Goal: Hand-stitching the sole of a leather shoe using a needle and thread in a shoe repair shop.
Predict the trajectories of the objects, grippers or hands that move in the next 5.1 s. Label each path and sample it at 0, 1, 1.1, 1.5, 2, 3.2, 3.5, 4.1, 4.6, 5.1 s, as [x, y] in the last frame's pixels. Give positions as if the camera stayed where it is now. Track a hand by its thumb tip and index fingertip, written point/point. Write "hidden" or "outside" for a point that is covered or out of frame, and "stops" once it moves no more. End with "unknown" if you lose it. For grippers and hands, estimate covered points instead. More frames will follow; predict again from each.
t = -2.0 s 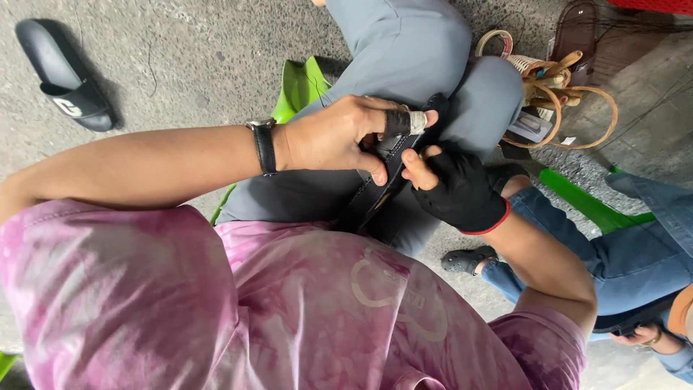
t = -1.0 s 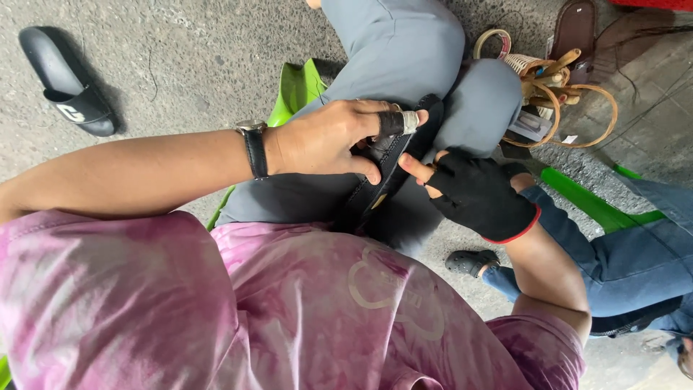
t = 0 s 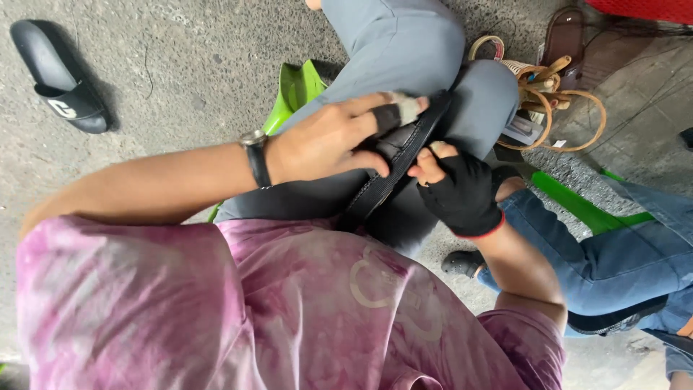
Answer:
black leather slide sandal: [394, 163] [404, 179] [404, 177] [403, 171] [403, 175] [401, 169] [399, 171] [399, 180] [405, 188] [419, 182]
wooden-handled stitching awl: hidden hidden hidden [443, 166] [449, 161] [448, 181] [447, 186] [520, 269] [438, 211] [524, 222]
black stitching thread: hidden hidden hidden hidden hidden [447, 161] [439, 173] [435, 184] [443, 182] [451, 179]
left hand: [400, 180]/[403, 118] [391, 177]/[383, 155] [386, 175]/[373, 157] [391, 180]/[377, 162] [397, 177]/[386, 162] [413, 182]/[441, 133] [415, 181]/[442, 131] [407, 180]/[437, 132] [417, 194]/[442, 146] [414, 199]/[428, 122]
right hand: [411, 167]/[416, 146] [416, 174]/[428, 154] [413, 174]/[422, 153] [420, 178]/[418, 149] [432, 169]/[419, 143] [472, 188]/[476, 160] [442, 185]/[466, 140] [517, 282]/[510, 263] [420, 201]/[424, 190] [516, 203]/[534, 201]

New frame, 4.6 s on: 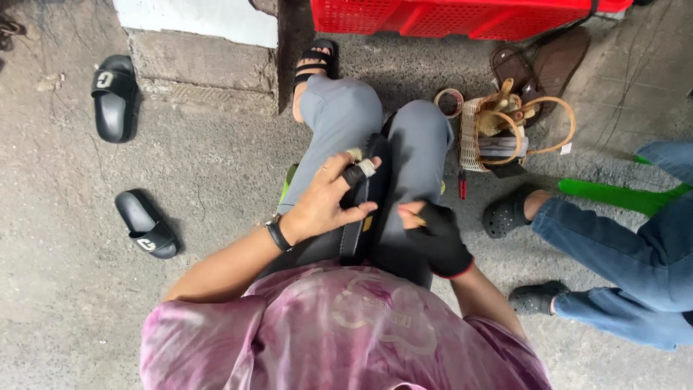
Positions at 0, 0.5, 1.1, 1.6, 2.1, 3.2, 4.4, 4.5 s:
black leather slide sandal: [363, 200] [367, 191] [362, 188] [366, 187] [355, 186] [352, 184] [361, 196] [363, 196]
wooden-handled stitching awl: [417, 221] [496, 206] [406, 173] [402, 178] [394, 180] [389, 177] [386, 186] [387, 183]
left hand: [376, 204]/[373, 161] [372, 207]/[353, 148] [344, 181]/[338, 155] [365, 197]/[361, 150] [362, 200]/[356, 158] [360, 207]/[339, 180] [335, 184]/[346, 181] [335, 184]/[343, 178]
right hand: [398, 217]/[397, 207] [482, 193]/[494, 186] [399, 186]/[385, 162] [396, 191]/[379, 163] [390, 193]/[371, 174] [397, 183]/[365, 177] [377, 192]/[371, 169] [378, 192]/[373, 169]

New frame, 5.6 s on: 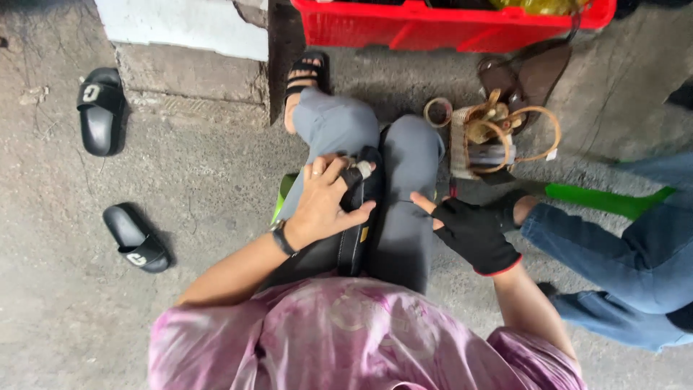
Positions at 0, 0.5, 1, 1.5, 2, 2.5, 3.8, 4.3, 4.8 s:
black leather slide sandal: [358, 212] [359, 215] [367, 218] [377, 219] [387, 215] [384, 213] stops
wooden-handled stitching awl: hidden hidden [478, 273] [418, 240] [442, 225] [434, 216] [424, 214] [428, 213] [432, 213]
black stitching thread: [398, 202] [388, 210] [418, 215] hidden hidden hidden hidden hidden hidden
left hand: [373, 205]/[372, 166] [378, 211]/[376, 172] [393, 226]/[378, 167] [400, 237]/[387, 173] [395, 256]/[403, 184] [388, 247]/[396, 185] [372, 245]/[381, 179] [375, 244]/[383, 177] [380, 241]/[385, 181]
right hand: [441, 210]/[416, 193] [415, 215]/[400, 228] [455, 261]/[462, 240] [406, 227]/[400, 217] [434, 236]/[423, 212] [427, 225]/[412, 203] [422, 222]/[403, 203] [427, 230]/[408, 202] [428, 228]/[409, 202]

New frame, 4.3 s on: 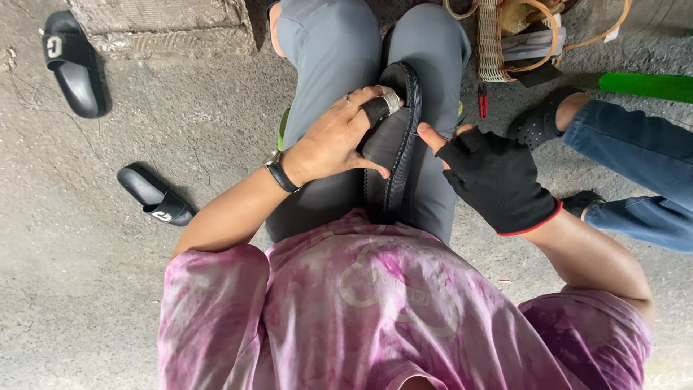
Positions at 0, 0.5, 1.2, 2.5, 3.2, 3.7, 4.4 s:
black leather slide sandal: [390, 142] [393, 142] [397, 143] [440, 149] [411, 153] [390, 127] [390, 127]
wooden-handled stitching awl: [449, 138] [455, 138] [460, 134] hidden [469, 145] [463, 129] [463, 129]
left hand: [388, 181]/[390, 98] [393, 177]/[393, 103] [415, 181]/[417, 98] [431, 130]/[437, 66] [379, 166]/[383, 112] outside outside
right hand: [450, 158]/[423, 127] [450, 156]/[425, 126] [456, 155]/[432, 125] [476, 136]/[486, 115] [460, 149]/[460, 129] [463, 98]/[465, 87] outside

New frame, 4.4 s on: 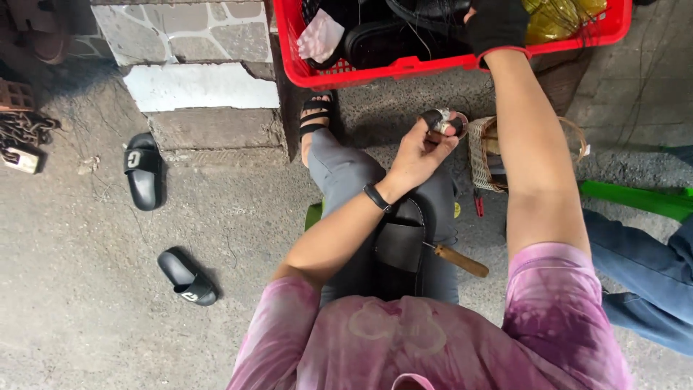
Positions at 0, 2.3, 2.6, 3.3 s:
left hand: [456, 139]/[451, 117] [462, 152]/[459, 137] [459, 153]/[457, 140] [445, 165]/[442, 149]

